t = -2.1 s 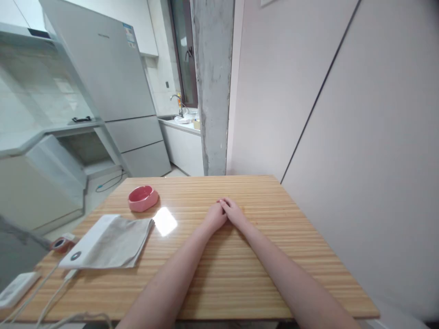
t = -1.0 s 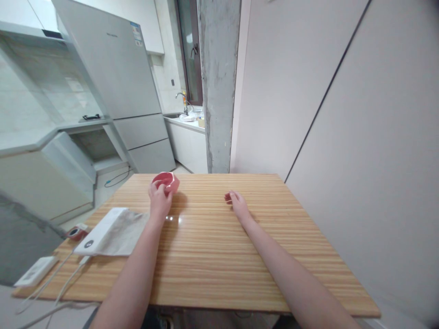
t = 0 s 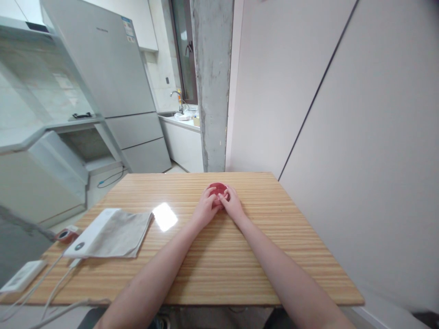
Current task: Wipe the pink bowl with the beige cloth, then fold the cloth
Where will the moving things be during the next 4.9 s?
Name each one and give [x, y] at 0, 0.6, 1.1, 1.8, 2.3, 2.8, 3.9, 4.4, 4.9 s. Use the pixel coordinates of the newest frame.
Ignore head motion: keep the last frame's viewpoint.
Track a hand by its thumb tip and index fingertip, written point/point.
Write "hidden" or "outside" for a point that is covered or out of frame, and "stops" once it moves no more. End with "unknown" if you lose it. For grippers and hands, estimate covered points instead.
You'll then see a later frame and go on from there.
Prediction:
beige cloth: [120, 234] [129, 234] [143, 227] [231, 179] [227, 195] [219, 197] stops
left hand: [221, 206]/[221, 204] [122, 213]/[124, 207] [138, 215]/[141, 211] [212, 194]/[211, 193] [216, 195]/[214, 187] [211, 191]/[201, 182] [212, 190]/[200, 179] [213, 192]/[200, 177] [214, 196]/[207, 181]
right hand: [220, 194]/[224, 197] [224, 191]/[222, 194] [227, 189]/[222, 188] [229, 192]/[224, 186] [217, 208]/[218, 200] [214, 205]/[209, 197] [216, 203]/[210, 197] [216, 202]/[208, 197] [218, 203]/[212, 199]

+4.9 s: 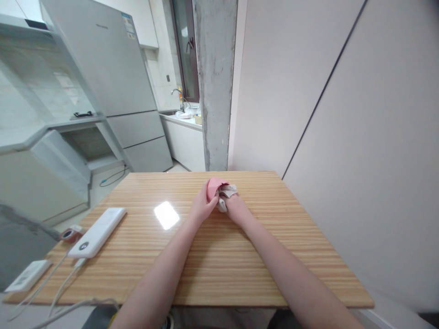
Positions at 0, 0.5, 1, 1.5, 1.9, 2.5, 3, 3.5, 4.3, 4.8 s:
pink bowl: [217, 190] [213, 187] [215, 187] [214, 187] [217, 187] [216, 189] [215, 189] [215, 189] [210, 189] [205, 185]
left hand: [218, 195]/[210, 180] [215, 190]/[207, 181] [217, 192]/[205, 177] [215, 191]/[205, 177] [220, 193]/[206, 177] [218, 193]/[209, 180] [213, 191]/[207, 177] [215, 191]/[205, 179] [210, 186]/[203, 183] [207, 185]/[200, 182]
right hand: [221, 202]/[216, 198] [220, 202]/[212, 194] [221, 202]/[214, 194] [221, 202]/[214, 193] [222, 200]/[215, 193] [219, 203]/[213, 195] [218, 203]/[212, 197] [216, 204]/[211, 199] [224, 198]/[218, 188] [219, 203]/[215, 195]

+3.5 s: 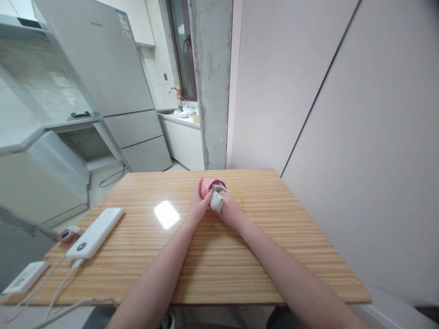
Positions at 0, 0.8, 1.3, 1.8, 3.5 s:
pink bowl: [213, 188] [208, 188] [203, 184] [217, 198] [219, 195]
beige cloth: [217, 197] [224, 190] [217, 194] [229, 190] [231, 187]
left hand: [213, 190]/[203, 178] [208, 186]/[201, 182] [205, 184]/[198, 181] [210, 184]/[210, 183] [211, 185]/[220, 184]
right hand: [214, 203]/[209, 198] [222, 197]/[216, 187] [218, 202]/[213, 194] [225, 198]/[225, 197] [227, 196]/[229, 196]

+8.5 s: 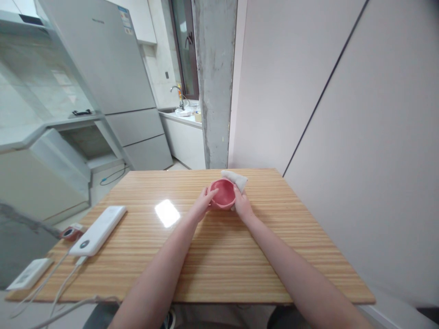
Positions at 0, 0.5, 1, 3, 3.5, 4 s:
pink bowl: [223, 194] [223, 195] [224, 194] [222, 197] [206, 185] [221, 187]
beige cloth: [237, 182] [236, 182] [237, 181] [234, 194] [220, 208] [219, 209]
left hand: [217, 188]/[216, 188] [218, 188]/[218, 186] [217, 186]/[215, 186] [212, 187]/[214, 187] [196, 182]/[200, 181] [210, 182]/[212, 181]
right hand: [235, 184]/[229, 182] [234, 185]/[229, 181] [236, 184]/[228, 185] [235, 186]/[228, 185] [222, 195]/[221, 194] [219, 201]/[224, 194]

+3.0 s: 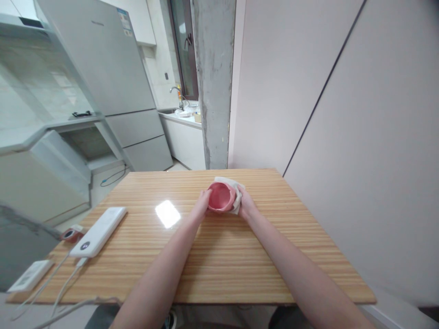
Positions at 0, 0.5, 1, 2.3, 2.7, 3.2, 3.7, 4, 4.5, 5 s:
pink bowl: [222, 197] [206, 185] [221, 187] [273, 179] [275, 183] stops
beige cloth: [234, 194] [220, 208] [219, 210] [225, 202] [225, 202] [218, 201] [217, 197] stops
left hand: [212, 187]/[214, 187] [196, 183]/[200, 181] [209, 183]/[211, 181] [224, 214]/[226, 214] [225, 218]/[225, 214] [208, 184]/[210, 183] [189, 194]/[187, 193] [186, 195]/[186, 192] [188, 195]/[189, 192] [189, 195]/[190, 194]
right hand: [235, 186]/[228, 185] [222, 196]/[221, 194] [218, 202]/[223, 194] [261, 182]/[270, 174] [241, 193]/[237, 193] [233, 208]/[237, 207] [243, 193]/[244, 189] [242, 190]/[241, 184] [241, 194]/[242, 184] [236, 195]/[237, 184]

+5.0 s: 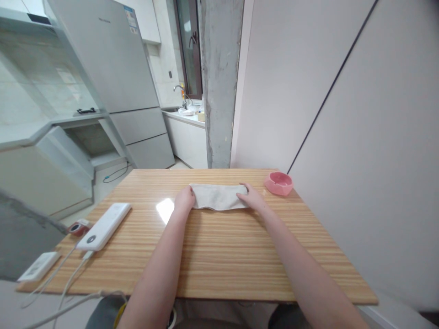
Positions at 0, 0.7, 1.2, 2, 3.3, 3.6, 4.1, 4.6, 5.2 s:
pink bowl: [279, 184] [279, 184] [279, 184] [279, 184] [279, 184] [279, 184] [273, 180] [218, 184] [153, 187]
beige cloth: [219, 196] [219, 197] [218, 196] [222, 201] [305, 223] stops
left hand: [192, 193]/[193, 192] [190, 194]/[186, 190] [198, 184]/[196, 182] [228, 196]/[230, 195] [225, 205]/[227, 205] [226, 205]/[228, 205] [226, 204]/[227, 207] [217, 197]/[217, 194] [162, 193]/[158, 191]
right hand: [238, 194]/[240, 184] [245, 196]/[246, 186] [232, 200]/[234, 193] [231, 194]/[226, 188] [222, 195]/[219, 195] [226, 194]/[223, 195] [264, 184]/[266, 183] [224, 196]/[224, 188] [229, 196]/[229, 184]

